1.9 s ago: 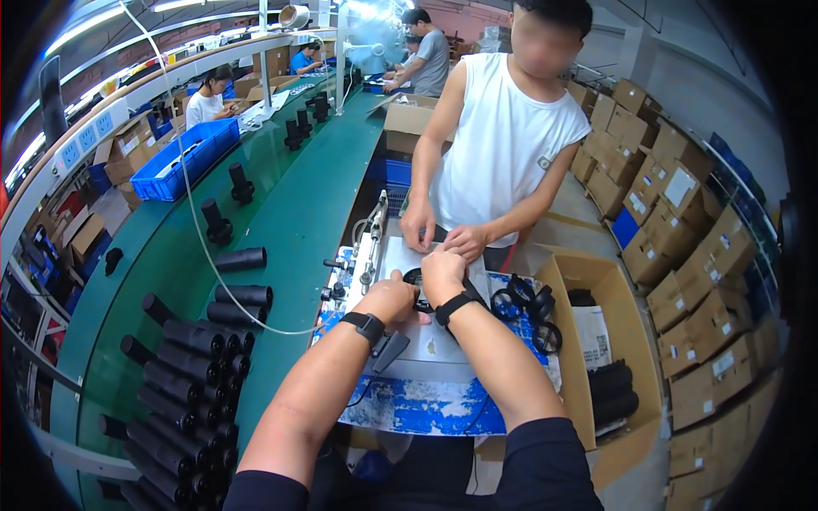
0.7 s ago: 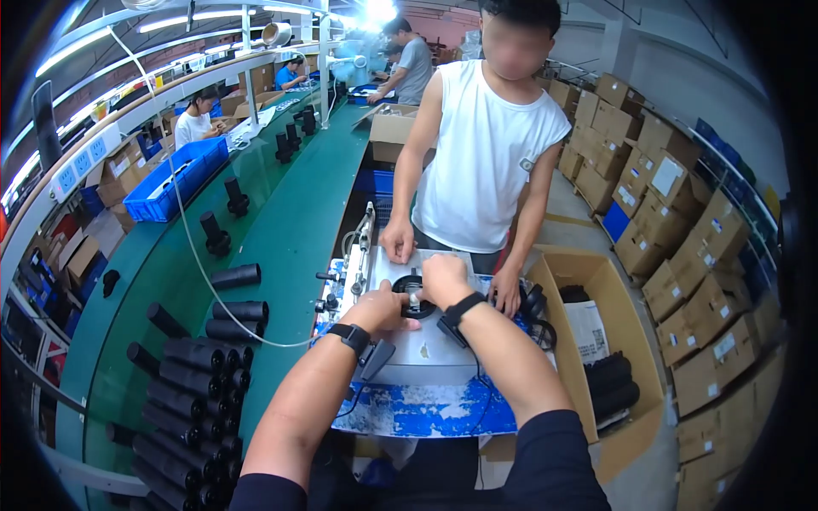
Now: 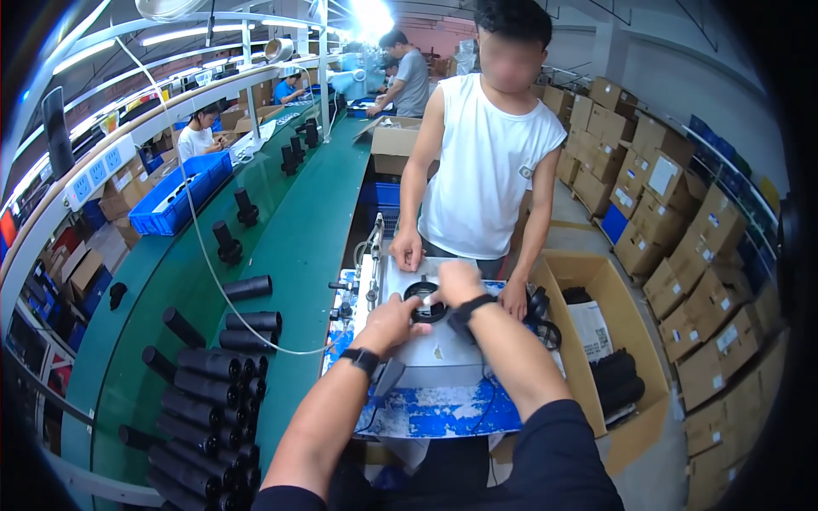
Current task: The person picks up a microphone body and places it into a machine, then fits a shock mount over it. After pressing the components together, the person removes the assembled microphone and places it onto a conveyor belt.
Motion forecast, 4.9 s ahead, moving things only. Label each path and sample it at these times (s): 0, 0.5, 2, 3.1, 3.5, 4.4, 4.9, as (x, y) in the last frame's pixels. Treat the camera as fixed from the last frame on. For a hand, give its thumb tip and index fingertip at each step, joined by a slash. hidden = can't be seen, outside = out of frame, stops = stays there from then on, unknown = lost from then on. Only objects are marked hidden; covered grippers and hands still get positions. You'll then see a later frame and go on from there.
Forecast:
black cylindrical microphone body: hidden (444, 347) (432, 281) (426, 278) (423, 283) (438, 282) (447, 273)
left hand: (431, 325)/(418, 307) (429, 389)/(417, 363) (359, 426)/(364, 421) (432, 326)/(431, 310) (426, 332)/(428, 317) (355, 278)/(349, 276) (313, 340)/(311, 312)
right hand: (441, 287)/(447, 277) (459, 321)/(458, 315) (419, 287)/(441, 262) (464, 302)/(447, 302) (467, 309)/(452, 306) (424, 292)/(437, 273) (446, 267)/(458, 246)

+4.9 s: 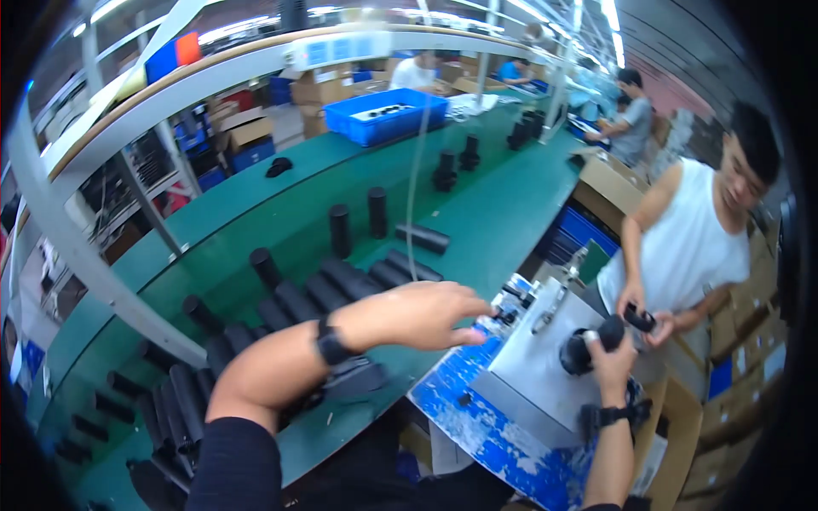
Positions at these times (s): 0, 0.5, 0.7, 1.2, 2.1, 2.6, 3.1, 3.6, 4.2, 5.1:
black cylindrical microphone body: (603, 339) (311, 198) (303, 237) (317, 223) stops
black ring shock mount: (579, 353) (306, 223) (305, 255) (320, 239) stops
black cylindrical microphone body: (266, 268) (266, 268) (266, 268) (266, 268) (280, 264) (290, 264) (426, 309) (616, 394) (604, 329) (591, 340)
left hand: (480, 334)/(489, 306) (277, 249)/(274, 238) (283, 268)/(277, 254) (288, 265)/(278, 235) (288, 275)/(284, 256) (286, 260)/(283, 241) (355, 297)/(359, 246) (435, 427)/(444, 418) (443, 433)/(452, 427) (442, 435)/(452, 429)
right hand: (609, 334)/(626, 322) (303, 199)/(325, 168) (295, 235)/(302, 210) (373, 200)/(387, 176) (355, 221)/(370, 199) (358, 247)/(364, 225) (367, 352)/(401, 294) (593, 391)/(606, 378) (586, 335)/(606, 326) (580, 339)/(605, 330)

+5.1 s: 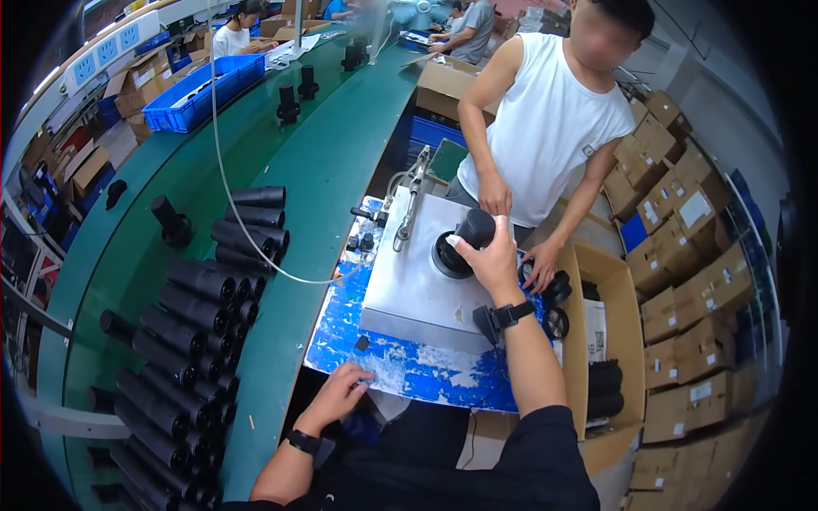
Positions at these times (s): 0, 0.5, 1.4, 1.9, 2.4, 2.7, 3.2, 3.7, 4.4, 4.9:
black cylindrical microphone body: (470, 238) (465, 237) (592, 117) (156, 241) (164, 237) stops
black ring shock mount: (452, 255) (452, 255) (536, 115) (151, 257) (169, 250) (180, 245) stops
black cylindrical microphone body: (118, 327) (118, 327) (118, 327) (142, 333) (103, 267) (360, 369) (511, 395) (505, 379) (512, 379) (523, 380)
left hand: (365, 388)/(371, 378) (361, 214)/(359, 208) (139, 249)/(136, 228) (146, 312)/(137, 296) (108, 263)/(99, 226) unknown
right hand: (459, 241)/(485, 223) (452, 247)/(474, 229) (578, 119)/(566, 94) (151, 250)/(149, 222) (133, 285)/(130, 220) (339, 391)/(346, 341) (527, 397)/(518, 377) (526, 378)/(511, 362) (537, 378)/(517, 363) (545, 379)/(526, 362)

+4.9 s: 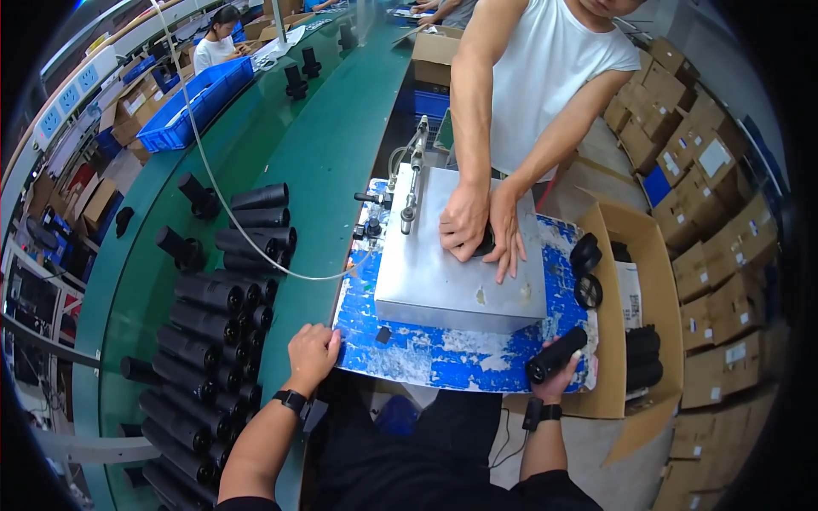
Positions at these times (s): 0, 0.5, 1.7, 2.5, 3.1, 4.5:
black cylindrical microphone body: (557, 355) (555, 353) (547, 245) (480, 206) (480, 209) (154, 255)
black ring shock mount: (481, 239) (481, 239) (481, 239) (481, 239) (481, 239) (155, 271)
black cylindrical microphone body: (138, 370) (138, 370) (138, 370) (138, 370) (138, 370) (164, 327)
left hand: (338, 334)/(329, 345) (337, 333)/(329, 344) (335, 330)/(326, 342) (337, 332)/(330, 344) (353, 197)/(357, 199) (162, 320)/(152, 303)
right hand: (580, 353)/(559, 336) (582, 351)/(560, 334) (560, 242)/(559, 224) (469, 223)/(490, 197) (469, 215)/(497, 187) (159, 259)/(159, 232)

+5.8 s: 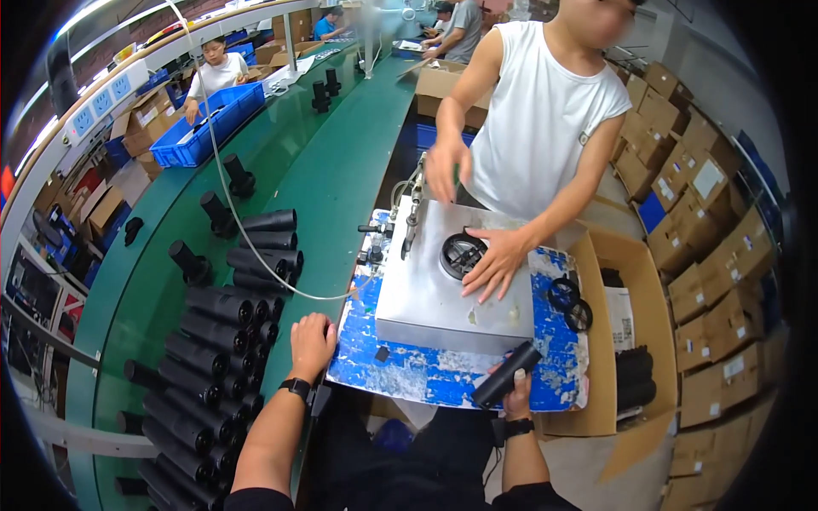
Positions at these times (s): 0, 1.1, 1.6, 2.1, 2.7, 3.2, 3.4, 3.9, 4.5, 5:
black cylindrical microphone body: (506, 374) (509, 373) (510, 372) (516, 375) (499, 234) (475, 241) (473, 234) (473, 235) (471, 238) (159, 228)
black ring shock mount: (464, 255) (464, 255) (464, 255) (464, 255) (464, 255) (464, 255) (464, 255) (464, 255) (467, 261) (137, 278)
right hand: (521, 371)/(511, 357) (525, 368)/(512, 355) (529, 367)/(512, 355) (540, 369)/(519, 353) (484, 234)/(499, 216) (461, 257)/(477, 223) (458, 244)/(482, 213) (462, 246)/(480, 213) (461, 248)/(481, 221) (153, 233)/(145, 165)

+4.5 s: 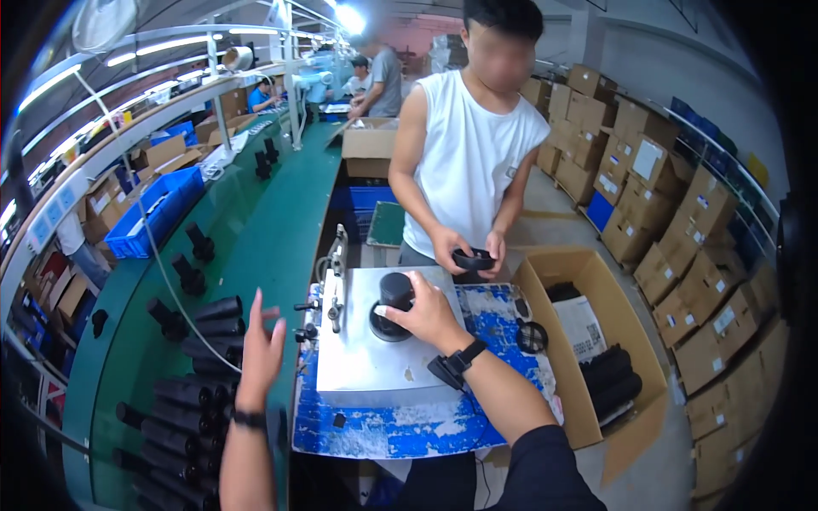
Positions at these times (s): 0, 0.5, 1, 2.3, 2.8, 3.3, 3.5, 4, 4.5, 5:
black cylindrical microphone body: (395, 298) (116, 324) (137, 366) (156, 336) stops
black ring shock mount: (390, 322) (96, 375) (148, 378) (168, 345) stops
black cylindrical microphone body: (130, 415) (130, 415) (130, 415) (387, 483) (393, 484) (391, 484) (391, 483) (393, 481) (438, 421) (396, 297)
left hand: (284, 327)/(272, 306) outside outside (345, 499)/(360, 478) (383, 495)/(386, 491) (381, 500)/(381, 490) (379, 499)/(379, 488) (382, 502)/(377, 489) (365, 481)/(368, 462) (346, 463)/(350, 455)
right hand: (385, 310)/(402, 279) (108, 333)/(92, 275) (140, 359)/(134, 336) (392, 462)/(394, 452) (396, 481)/(396, 476) (395, 483)/(392, 479) (397, 482)/(393, 479) (404, 475)/(396, 474) (462, 418)/(439, 390) (397, 296)/(408, 280)

